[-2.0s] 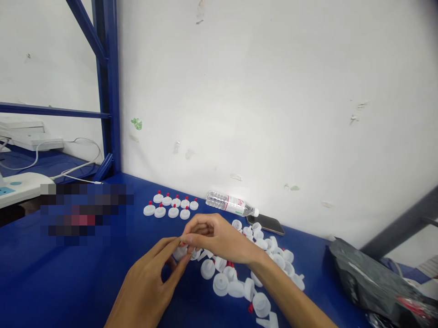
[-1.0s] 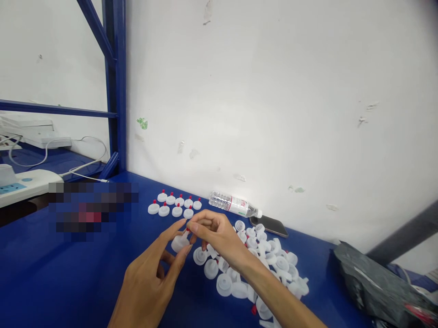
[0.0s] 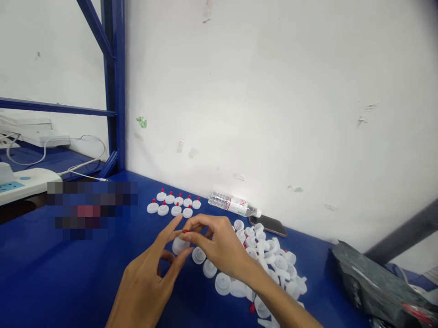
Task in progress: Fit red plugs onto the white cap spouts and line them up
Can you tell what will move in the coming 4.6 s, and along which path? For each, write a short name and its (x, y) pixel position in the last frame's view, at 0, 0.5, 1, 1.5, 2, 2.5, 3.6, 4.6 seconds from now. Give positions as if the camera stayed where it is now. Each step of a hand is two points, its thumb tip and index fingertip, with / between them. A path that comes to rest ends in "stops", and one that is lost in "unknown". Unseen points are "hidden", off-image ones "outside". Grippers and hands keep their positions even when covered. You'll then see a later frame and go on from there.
white spout cap: (180, 245) (204, 217) (195, 215) stops
white spout cap: (198, 255) (198, 255) (198, 255) (201, 256) (193, 253) (193, 253) (199, 261) (205, 269)
small red plug: (185, 231) (191, 220) (195, 212) (197, 207) stops
small red plug: hidden hidden hidden hidden hidden hidden (232, 247) (214, 260)
left hand: (187, 248)/(176, 218) (175, 242)/(172, 221) (174, 241)/(174, 223) (175, 246)/(177, 230) (192, 251)/(198, 244) (194, 259)/(197, 240) (198, 267)/(201, 247) (205, 278)/(211, 259)
right hand: (179, 237)/(180, 239) (201, 209)/(203, 212) (196, 205)/(201, 207) (194, 256)/(190, 254) (191, 260)/(184, 253) (247, 259)/(241, 258) (233, 255)/(225, 250) (208, 268)/(207, 262)

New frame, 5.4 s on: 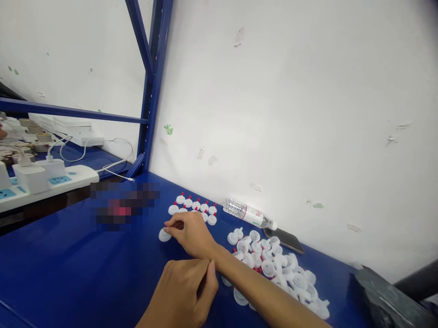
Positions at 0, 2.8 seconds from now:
white spout cap: (165, 235) (185, 221)
right hand: (164, 231)/(162, 230) (284, 319)/outside

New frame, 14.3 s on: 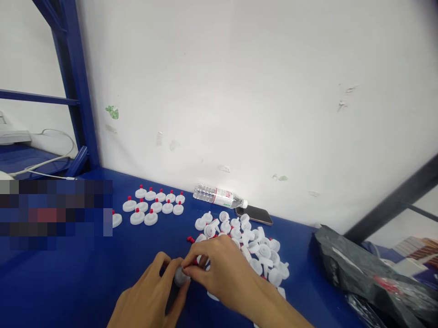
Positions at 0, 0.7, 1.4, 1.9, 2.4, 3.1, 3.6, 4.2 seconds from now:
white spout cap: hidden (178, 266) (161, 220) stops
white spout cap: hidden hidden hidden hidden (194, 240) (175, 270) (175, 269) (174, 264)
small red plug: (185, 269) (180, 258) (163, 211) stops
small red plug: hidden hidden hidden hidden hidden (189, 239) (190, 240) (181, 250)
right hand: (188, 270)/(180, 273) (184, 258)/(180, 269) (163, 218)/(162, 214) (192, 238)/(197, 232) (188, 238)/(190, 223) (191, 238)/(194, 238) (198, 235)/(194, 239) (185, 249)/(181, 257)

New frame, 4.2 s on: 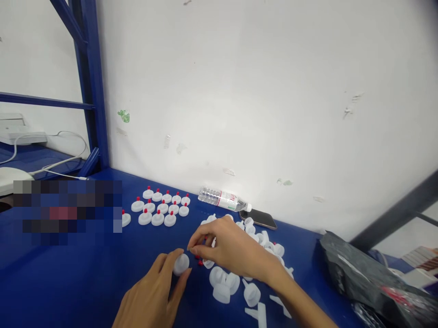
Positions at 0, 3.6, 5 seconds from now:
white spout cap: (181, 264) (184, 220) (184, 220)
white spout cap: hidden (231, 239) (181, 249)
right hand: (193, 250)/(189, 257) (228, 233)/(233, 233) (185, 243)/(187, 248)

